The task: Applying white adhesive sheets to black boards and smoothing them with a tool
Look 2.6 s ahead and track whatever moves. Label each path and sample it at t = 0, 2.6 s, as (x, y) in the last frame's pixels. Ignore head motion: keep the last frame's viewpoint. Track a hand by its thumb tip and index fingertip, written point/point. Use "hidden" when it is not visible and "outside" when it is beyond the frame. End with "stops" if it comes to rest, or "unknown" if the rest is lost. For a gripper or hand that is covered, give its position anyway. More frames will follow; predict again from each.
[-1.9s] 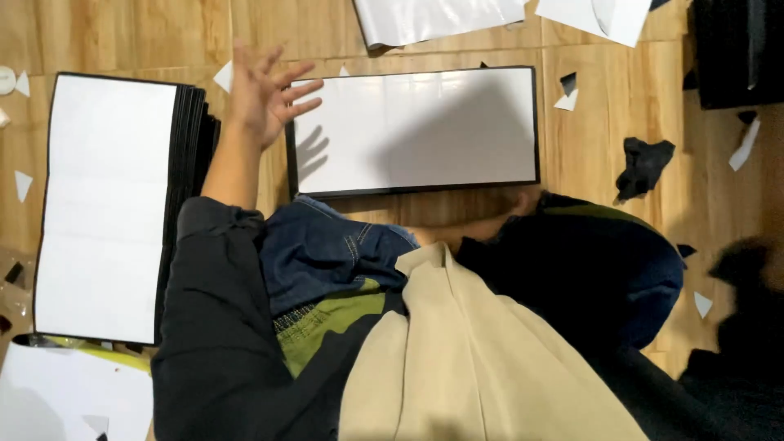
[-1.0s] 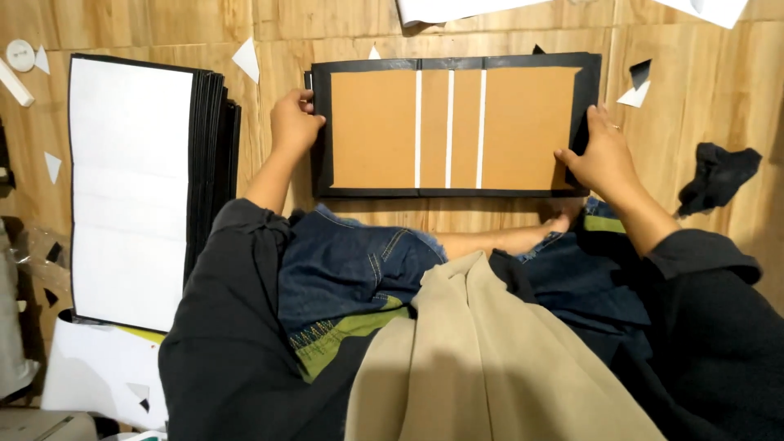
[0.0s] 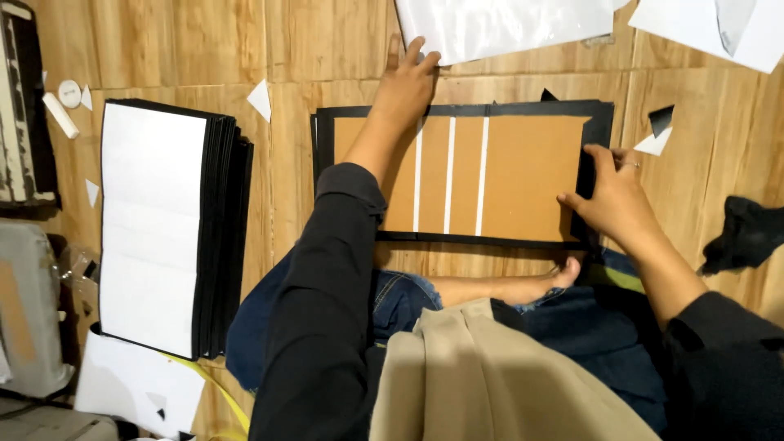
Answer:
black-edged brown board with white stripes: (463, 174) (373, 315)
glossy white adhesive sheet: (505, 25) (524, 180)
left hand: (427, 79)/(432, 70) (329, 113)/(286, 97)

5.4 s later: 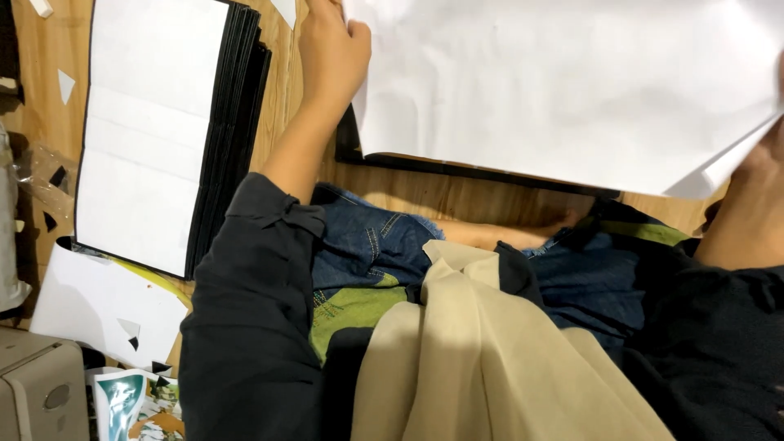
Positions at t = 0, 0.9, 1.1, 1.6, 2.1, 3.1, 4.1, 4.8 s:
glossy white adhesive sheet: (564, 86) (518, 109) (513, 103) (510, 108) (488, 114) (487, 112) (495, 85) (493, 100)
left hand: (341, 28)/(332, 2) (356, 55)/(368, 35) (351, 54)/(366, 29) (345, 62)/(366, 31) (358, 47)/(366, 29) (357, 65)/(367, 33) (339, 107)/(318, 58) (419, 64)/(436, 8)
right hand: (778, 50)/(743, 36) (660, 100)/(649, 82) (654, 93)/(647, 72) (648, 102)/(639, 77) (637, 97)/(636, 76) (639, 98)/(633, 70) (643, 151)/(679, 114) (718, 134)/(764, 117)

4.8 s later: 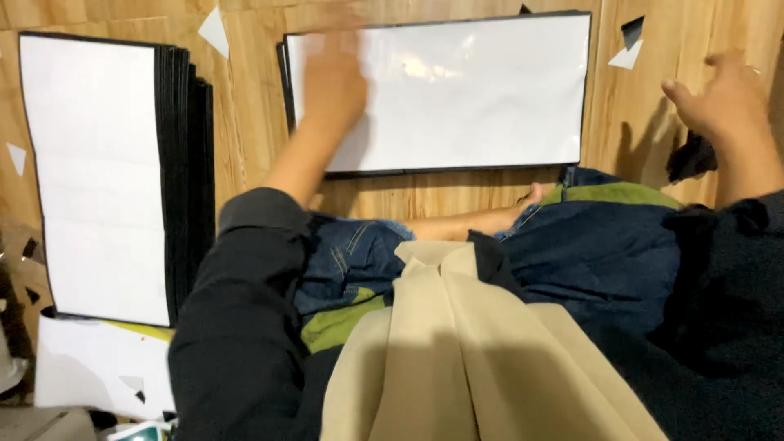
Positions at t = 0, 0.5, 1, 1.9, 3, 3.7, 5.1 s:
black-edged brown board with white stripes: (439, 96) (439, 96) (439, 96) (439, 96) (410, 94) (408, 85) (389, 89)
glossy white adhesive sheet: (441, 94) (423, 97) stops
black cloth: (692, 157) (708, 85) (422, 86) (464, 53) (443, 37) (447, 121) (378, 102)
left hand: (354, 76)/(356, 19) (498, 105)/(507, 47) (340, 115)/(334, 70) (302, 105)/(279, 68) (293, 98)/(273, 67) (317, 102)/(308, 62) (321, 104)/(307, 61)
right hand: (662, 89)/(704, 64) (702, 99)/(708, 69) (406, 124)/(408, 84) (453, 79)/(471, 37) (467, 26)/(454, 24) (471, 121)/(458, 117) (400, 88)/(396, 87)

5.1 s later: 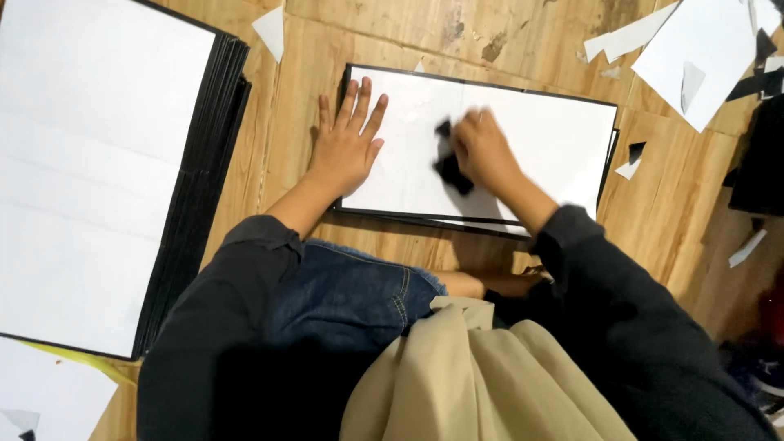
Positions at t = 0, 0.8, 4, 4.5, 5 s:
black cloth: (451, 157) (371, 160) (654, 216) stops
black-edged brown board with white stripes: hidden hidden (463, 132) (481, 124) (476, 130)
left hand: (383, 139)/(385, 95) (344, 179)/(338, 140) (305, 73)/(312, 88) (380, 135)/(341, 99) (439, 65)/(433, 27)
right hand: (460, 144)/(459, 142) (377, 177)/(358, 157) (620, 221)/(588, 199) (599, 171)/(627, 149) (603, 123)/(628, 93)

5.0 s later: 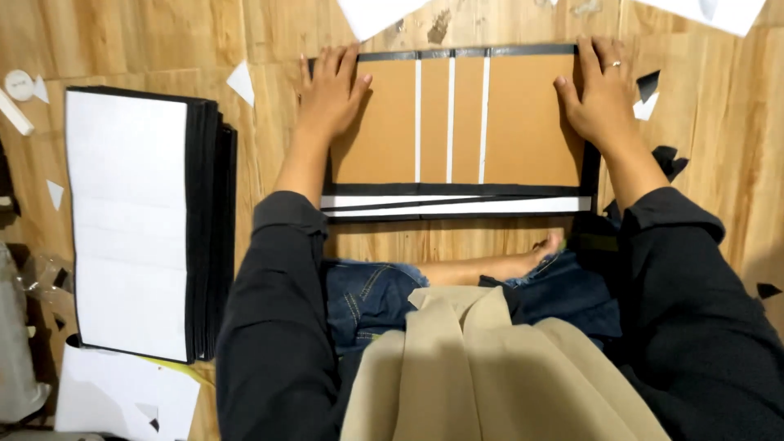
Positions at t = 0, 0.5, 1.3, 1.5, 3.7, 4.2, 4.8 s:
black-edged brown board with white stripes: (453, 120) (460, 151) (454, 152) (448, 169) stops
glossy white adhesive sheet: (380, 12) (380, 12) outside outside (575, 145) (628, 124) (504, 129)
left hand: (366, 78)/(354, 46) (362, 76)/(354, 80) (386, 15)/outside (405, 23)/outside (266, 108)/(262, 109) (440, 127)/(440, 130) (257, 95)/(246, 95)
right hand: (561, 80)/(582, 40) (556, 83)/(567, 64) (558, 85)/(575, 65) (532, 86)/(591, 34) unknown

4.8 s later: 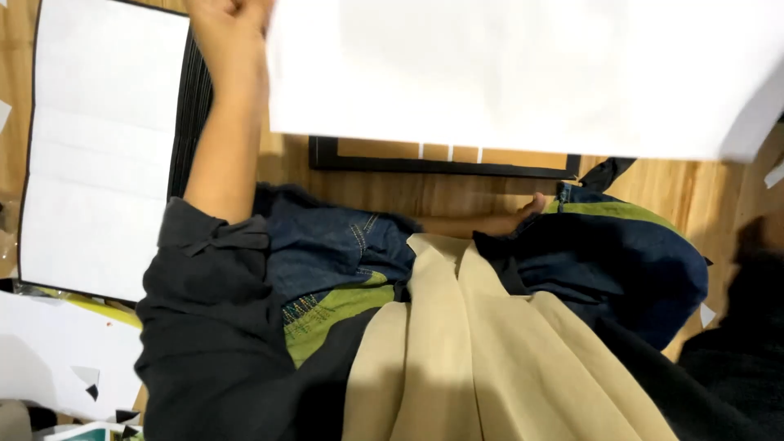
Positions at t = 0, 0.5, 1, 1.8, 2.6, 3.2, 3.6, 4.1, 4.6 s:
glossy white adhesive sheet: (521, 71) (470, 120) (465, 108) (458, 108) (456, 108) (459, 109) (464, 108) (460, 104) (478, 92)
left hand: (280, 6)/(268, 6) (316, 98)/(343, 55) (316, 97)/(339, 52) (324, 90)/(335, 55) (319, 91)/(331, 60) (326, 90)/(335, 58) (328, 132)/(279, 68) (405, 183)/(403, 129) (372, 123)/(397, 107)
right hand: (679, 17)/(685, 1) (615, 107)/(604, 85) (603, 90)/(593, 69) (592, 79)/(586, 67) (586, 83)/(582, 68) (584, 85)/(582, 71) (581, 148)/(611, 110) (605, 118)/(626, 91) (619, 118)/(632, 89)

